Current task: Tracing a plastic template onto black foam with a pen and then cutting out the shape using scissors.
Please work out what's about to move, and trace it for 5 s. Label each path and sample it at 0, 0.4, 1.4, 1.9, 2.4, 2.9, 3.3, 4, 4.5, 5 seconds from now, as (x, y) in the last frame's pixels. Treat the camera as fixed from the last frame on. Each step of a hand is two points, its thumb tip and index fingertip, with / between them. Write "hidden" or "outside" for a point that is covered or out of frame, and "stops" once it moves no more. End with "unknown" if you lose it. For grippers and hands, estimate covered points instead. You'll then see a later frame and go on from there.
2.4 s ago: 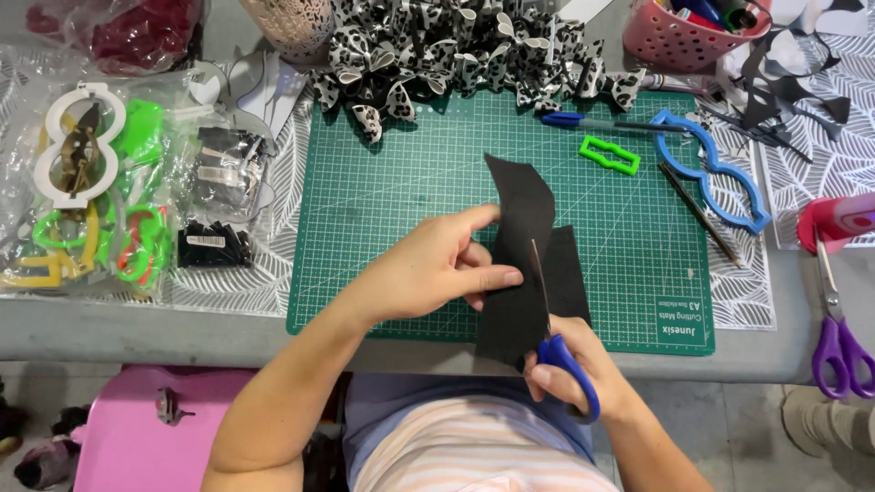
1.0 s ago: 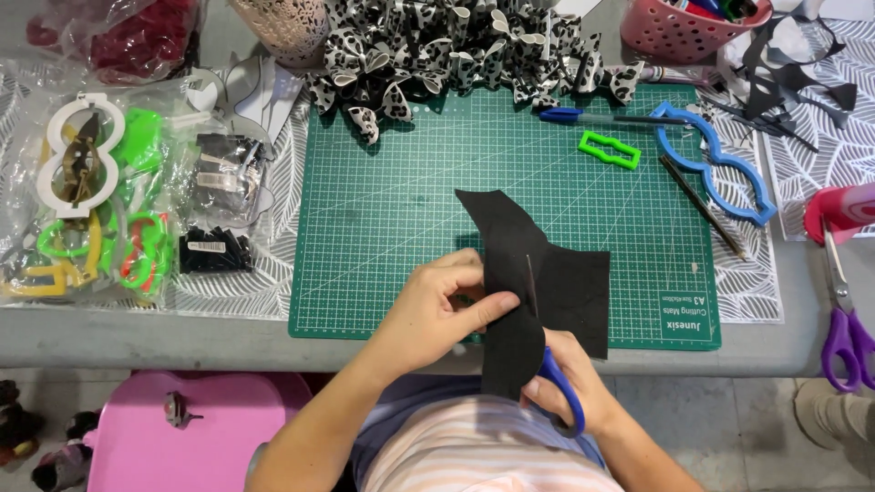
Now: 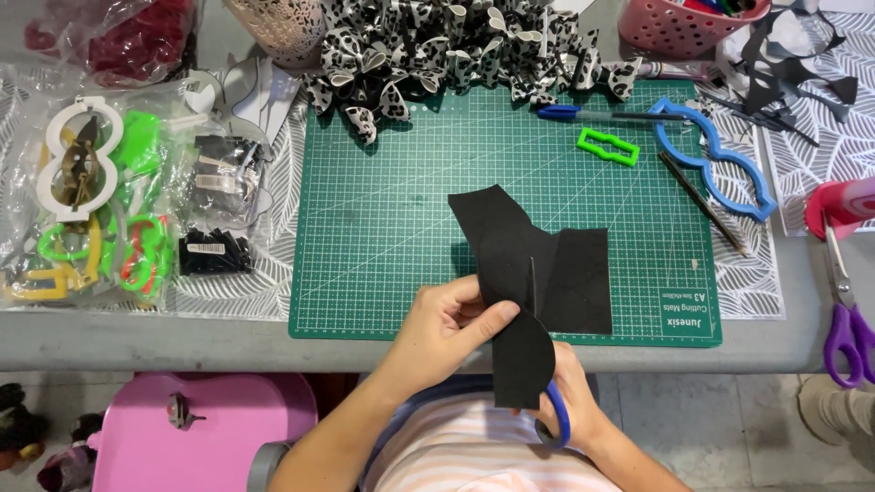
black foam sheet: (520, 284) (519, 284) (529, 278) (532, 278) (533, 277) (534, 278) (535, 277) (539, 272) (540, 276) (536, 299)
blue-handled scissors: (545, 358) (545, 358) (556, 354) (556, 354) (538, 357) (534, 355) (538, 356) (554, 339) (555, 325) (555, 332)
left hand: (514, 303)/(520, 301) (515, 302)/(521, 302) (521, 284)/(527, 273) (521, 283)/(529, 269) (522, 289)/(516, 295) (527, 290)/(527, 302) (521, 289)/(523, 287) (520, 288)/(533, 288) (532, 283)/(489, 315) (522, 285)/(526, 311)
right hand: (512, 390)/(513, 405) (515, 389)/(516, 410) (519, 383)/(521, 402) (534, 383)/(531, 391) (525, 376)/(517, 373) (529, 367)/(513, 363) (523, 369)/(521, 373) (520, 354)/(528, 366) (529, 363)/(535, 373) (539, 359)/(546, 368)

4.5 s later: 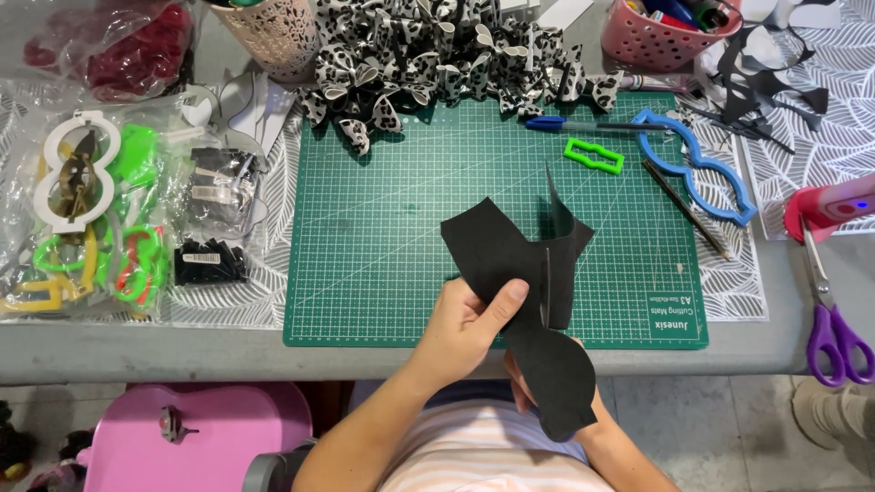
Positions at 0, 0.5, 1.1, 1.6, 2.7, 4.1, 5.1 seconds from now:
black foam sheet: (529, 280) (526, 304) (520, 308) (512, 253) (517, 262) (535, 250) (547, 254)
blue-handled scissors: (545, 328) (546, 335) (549, 345) (554, 351) (551, 344) (564, 334) (571, 340)
left hand: (522, 287)/(481, 319) (513, 290)/(517, 316) (521, 285)/(461, 319) (524, 266)/(477, 304) (530, 280)/(497, 313) (536, 271)/(543, 281) (541, 282)/(542, 295)
right hand: (520, 366)/(527, 376) (530, 362)/(538, 371) (542, 371)/(528, 378) (537, 382)/(521, 393) (539, 366)/(545, 365) (555, 371)/(545, 370) (566, 382)/(554, 368)

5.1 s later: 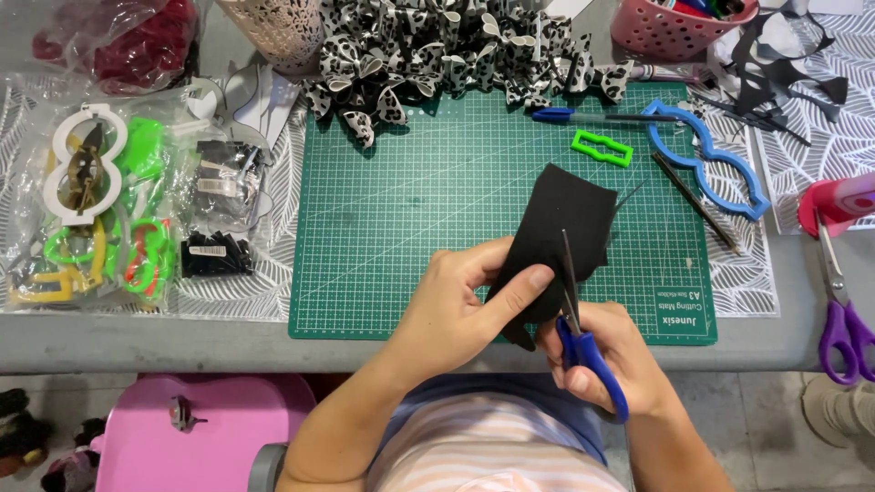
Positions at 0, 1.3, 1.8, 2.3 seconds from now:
black foam sheet: (552, 246) (571, 253) (573, 248) (558, 244)
blue-handled scissors: (576, 333) (582, 331) (579, 329) (557, 319)
left hand: (545, 274)/(546, 288) (549, 288)/(528, 311) (542, 265)/(518, 297) (546, 266)/(520, 308)
right hand: (570, 375)/(558, 362) (578, 374)/(568, 357) (572, 371)/(565, 357) (540, 354)/(522, 343)

